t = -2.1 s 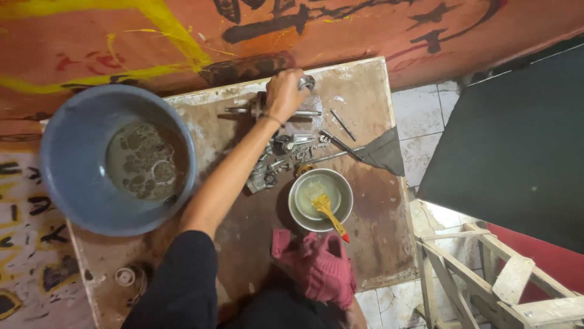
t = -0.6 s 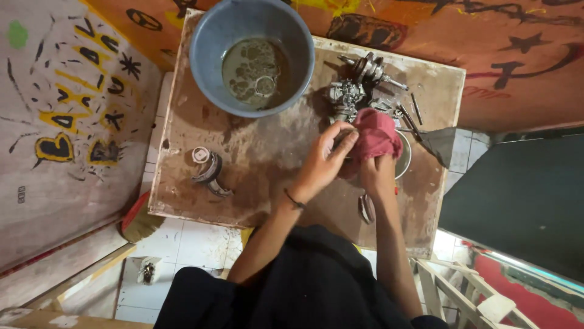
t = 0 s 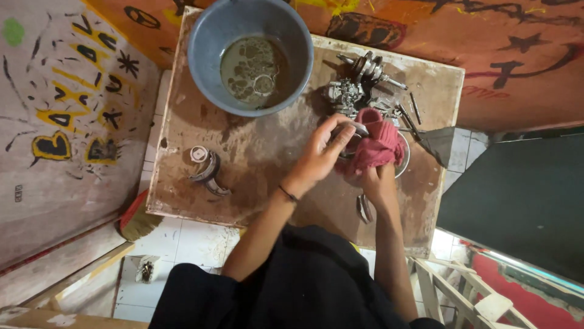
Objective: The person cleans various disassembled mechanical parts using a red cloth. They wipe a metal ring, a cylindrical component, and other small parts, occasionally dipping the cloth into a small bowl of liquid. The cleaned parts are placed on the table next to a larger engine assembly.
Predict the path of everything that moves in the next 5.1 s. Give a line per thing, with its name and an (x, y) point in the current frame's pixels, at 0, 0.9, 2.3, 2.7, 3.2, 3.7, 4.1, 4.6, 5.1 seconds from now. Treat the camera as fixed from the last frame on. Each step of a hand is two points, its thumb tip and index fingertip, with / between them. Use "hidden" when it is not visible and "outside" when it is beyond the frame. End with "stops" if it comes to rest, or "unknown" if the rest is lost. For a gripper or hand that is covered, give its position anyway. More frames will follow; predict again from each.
red cloth: (376, 143) (372, 154) (370, 157) (373, 165) (378, 164) (369, 161) (366, 160) (361, 176) (367, 154)
metal ball bearing: (354, 129) hidden hidden hidden hidden hidden hidden (361, 158) hidden
left hand: (347, 128)/(354, 127) (357, 116)/(358, 120) (363, 130)/(362, 128) (357, 126)/(358, 126) (358, 135)/(362, 139) (346, 159)/(350, 130) (330, 151)/(344, 125) (319, 165)/(344, 132) (350, 155)/(348, 128)
right hand: (369, 154)/(366, 142) (358, 165)/(354, 162) (363, 164)/(360, 158) (360, 176)/(356, 165) (364, 178)/(362, 165) (358, 181)/(359, 162) (345, 194)/(347, 177) (365, 169)/(361, 153) (354, 163)/(357, 150)

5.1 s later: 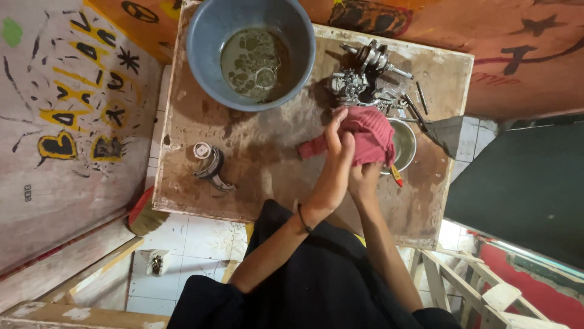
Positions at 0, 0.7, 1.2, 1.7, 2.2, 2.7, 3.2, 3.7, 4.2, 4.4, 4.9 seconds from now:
red cloth: (367, 136) (354, 147) (357, 134) (371, 139) (367, 152) (361, 146) (357, 146) (366, 145) (364, 151) (359, 144) (360, 142)
metal ball bearing: hidden hidden (345, 150) (311, 143) (340, 140) (339, 141) (337, 142) (360, 134) (363, 130) (369, 133) (367, 137)
left hand: (348, 136)/(345, 109) (324, 124)/(336, 102) (331, 148)/(333, 112) (293, 142)/(311, 120) (317, 144)/(332, 110) (355, 171)/(351, 117) (307, 130)/(331, 103) (351, 155)/(346, 123) (348, 170)/(350, 148) (331, 151)/(333, 131) (361, 144)/(357, 134)
right hand: (353, 146)/(356, 133) (333, 175)/(336, 136) (382, 136)/(359, 123) (399, 143)/(389, 131) (367, 148)/(354, 130) (349, 150)/(345, 137) (354, 142)/(350, 133) (381, 133)/(363, 120) (398, 136)/(376, 118) (398, 137)/(376, 119) (385, 139)/(376, 123)

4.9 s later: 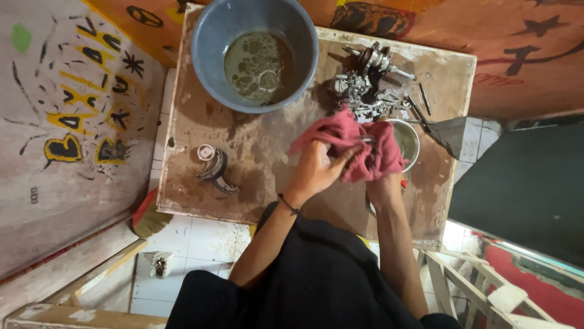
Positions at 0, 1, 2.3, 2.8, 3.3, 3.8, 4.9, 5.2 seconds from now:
metal ball bearing: (365, 141) hidden (355, 135) (357, 139) (359, 135) hidden (370, 137) (366, 139)
left hand: (359, 148)/(354, 138) (353, 143)/(346, 131) (335, 133)/(339, 124) (339, 144)/(339, 137) (347, 154)/(346, 145) (344, 149)/(347, 141) (353, 144)/(356, 136) (344, 141)/(349, 134)
right hand: (383, 143)/(373, 127) (358, 161)/(357, 145) (356, 153)/(359, 147) (364, 153)/(362, 142) (364, 147)/(369, 136) (360, 164)/(355, 153) (362, 150)/(381, 133) (371, 155)/(377, 141)

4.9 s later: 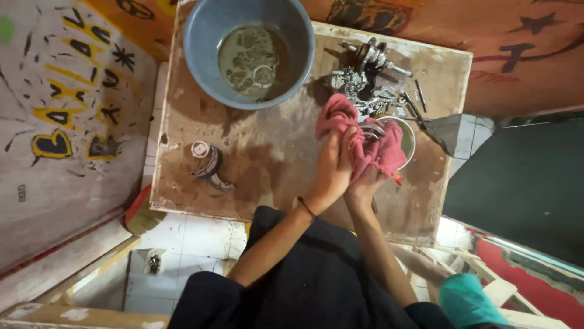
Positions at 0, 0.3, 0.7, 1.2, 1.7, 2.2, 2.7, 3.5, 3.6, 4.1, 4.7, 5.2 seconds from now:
red cloth: (360, 142) (358, 149) (363, 146) (360, 150) (374, 137) (358, 144) (366, 137) (364, 148) (367, 147) (369, 151) (361, 154) (361, 149)
metal ball bearing: (370, 132) (367, 134) (368, 136) (370, 139) (370, 133) (369, 128) (371, 133) (374, 141) (377, 143) (370, 138) (373, 142) (403, 131)
left hand: (354, 139)/(357, 131) (345, 136)/(350, 129) (360, 137)/(364, 132) (349, 137)/(350, 132) (364, 133)/(366, 125) (350, 140)/(350, 125) (362, 139)/(363, 127) (350, 147)/(353, 129) (352, 149)/(355, 130) (351, 153)/(353, 140) (344, 140)/(347, 130) (355, 169)/(354, 158)
right hand: (363, 145)/(382, 128) (371, 150)/(378, 136) (367, 154)/(369, 137) (363, 148)/(381, 130) (378, 139)/(382, 114) (367, 155)/(374, 136) (369, 139)/(370, 125) (371, 158)/(376, 137) (371, 160)/(375, 141) (368, 151)/(367, 138) (365, 153)/(373, 137) (412, 161)/(395, 137)

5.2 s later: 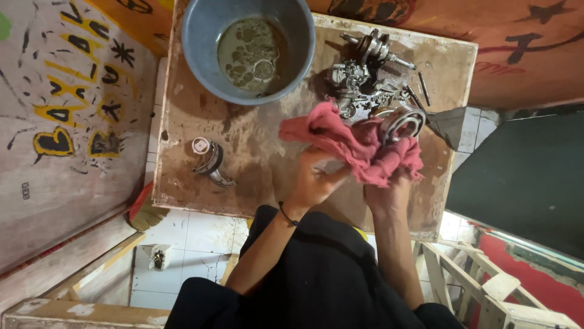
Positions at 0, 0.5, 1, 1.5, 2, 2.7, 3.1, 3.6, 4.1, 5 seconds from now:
red cloth: (360, 146) (357, 148) (353, 148) (361, 140) (388, 144) (393, 147) (361, 166) (374, 159) (378, 152) (377, 147)
metal ball bearing: (402, 127) (363, 153) (364, 140) (379, 127) (387, 130) (324, 114) (352, 128) (366, 142) (367, 153) (348, 120)
left hand: (354, 167)/(353, 156) (336, 162)/(333, 138) (349, 172)/(347, 146) (353, 165)/(357, 158) (318, 158)/(320, 159) (316, 123)/(321, 116) (346, 138)/(348, 128) (357, 152)/(363, 150) (349, 153)/(363, 155) (317, 141)/(355, 116)
right hand: (412, 158)/(395, 133) (365, 163)/(368, 158) (364, 166)/(364, 152) (369, 149)/(385, 131) (406, 143)/(407, 127) (436, 159)/(419, 130) (352, 167)/(351, 157) (355, 168)/(364, 144) (359, 178)/(363, 156) (359, 147)/(360, 140)

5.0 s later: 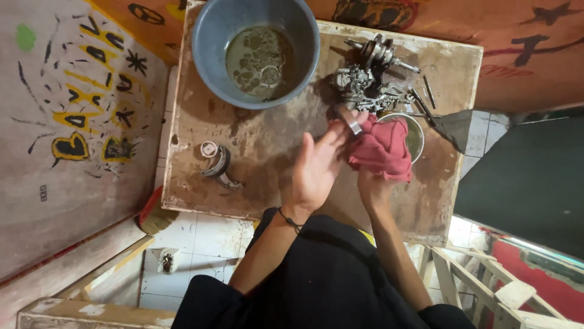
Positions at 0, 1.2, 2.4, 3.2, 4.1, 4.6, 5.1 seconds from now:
red cloth: (380, 148) (385, 155) (377, 156) (380, 154) (373, 167) (369, 169) (378, 154)
metal ball bearing: (349, 120) (354, 138) (358, 137) (350, 138) (356, 149) (348, 154) (376, 139)
left hand: (318, 140)/(356, 117) (319, 135)/(344, 138) (328, 137)/(366, 137) (312, 129)/(354, 131) (340, 137)/(356, 150) (336, 125)/(344, 158) (353, 145)/(355, 133)
right hand: (361, 148)/(362, 141) (349, 158)/(370, 135) (360, 157)/(382, 135) (355, 162)/(365, 126) (344, 174)/(360, 139) (354, 166)/(357, 151) (400, 154)/(377, 117)

